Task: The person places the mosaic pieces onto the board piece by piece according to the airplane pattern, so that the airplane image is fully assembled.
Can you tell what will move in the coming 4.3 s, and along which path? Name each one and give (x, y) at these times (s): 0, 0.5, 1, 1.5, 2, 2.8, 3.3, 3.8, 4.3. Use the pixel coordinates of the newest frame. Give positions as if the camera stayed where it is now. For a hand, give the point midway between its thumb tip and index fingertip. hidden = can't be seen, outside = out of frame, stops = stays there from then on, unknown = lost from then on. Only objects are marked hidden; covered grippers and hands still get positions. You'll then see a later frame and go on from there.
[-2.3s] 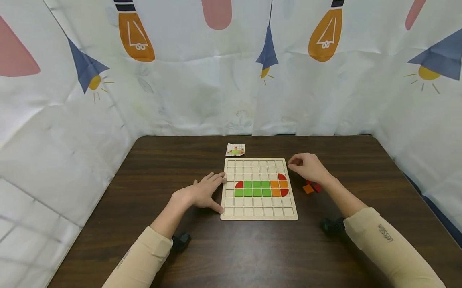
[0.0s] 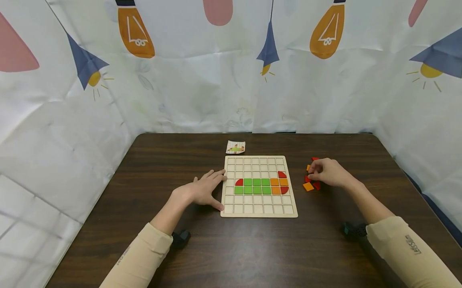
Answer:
red quarter-circle tile: (317, 186) (317, 186) (317, 186) (317, 182) (316, 180) (316, 178) (313, 175) (294, 171) (275, 175)
right hand: (304, 177) (302, 176) (309, 181) (312, 185) (312, 182) (313, 182) (308, 178) (290, 173) (271, 178)

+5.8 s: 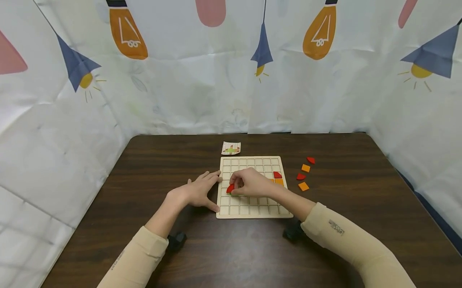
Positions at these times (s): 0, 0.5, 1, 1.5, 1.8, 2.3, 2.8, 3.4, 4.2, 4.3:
right hand: (224, 192) (219, 194) (227, 189) (248, 181) (263, 173) (283, 169) (299, 168) (303, 171) (298, 167) (295, 165)

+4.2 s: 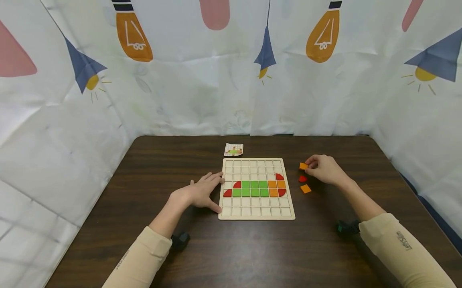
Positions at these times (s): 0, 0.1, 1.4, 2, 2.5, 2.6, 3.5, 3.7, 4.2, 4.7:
orange square tile: (304, 166) (300, 165) (264, 173) (256, 175) stops
right hand: (301, 169) (298, 167) (259, 174) (251, 177) (249, 178) (249, 178) (277, 173) (285, 172) (296, 179) (294, 177)

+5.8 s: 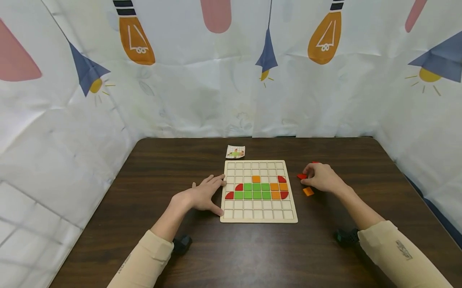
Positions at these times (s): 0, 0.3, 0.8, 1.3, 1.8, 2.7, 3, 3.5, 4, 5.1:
red quarter-circle tile: (301, 176) (301, 177) (300, 174) (288, 171) (273, 171) (257, 171) stops
right hand: (298, 180) (298, 180) (296, 176) (284, 173) (268, 172) (250, 172) (249, 173) (250, 174) (259, 173) (292, 183)

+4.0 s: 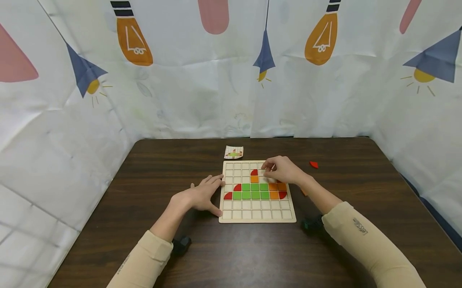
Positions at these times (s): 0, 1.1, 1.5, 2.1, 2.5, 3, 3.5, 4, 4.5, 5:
orange square tile: (304, 193) (304, 193) (304, 193) (306, 191) (304, 189) (298, 185) (286, 184) (274, 192) (264, 198) (258, 202)
right hand: (257, 174) (291, 183) (301, 188) (302, 194) (300, 192) (295, 188) (282, 187) (270, 195) (259, 202) (253, 207)

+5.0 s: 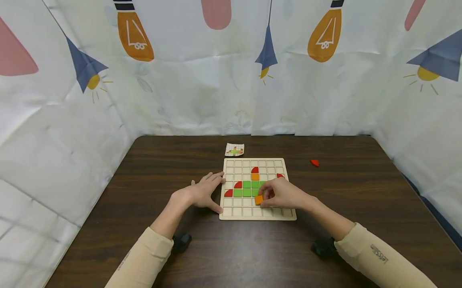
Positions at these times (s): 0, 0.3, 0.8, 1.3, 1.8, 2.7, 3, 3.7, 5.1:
red quarter-circle tile: (315, 162) (315, 162) (315, 162) (315, 162) (315, 162) (315, 163) (314, 163) (310, 164) (283, 181)
right hand: (254, 204) (252, 205) (254, 204) (270, 193) (290, 177) (312, 163) (311, 164) (306, 166) (279, 184)

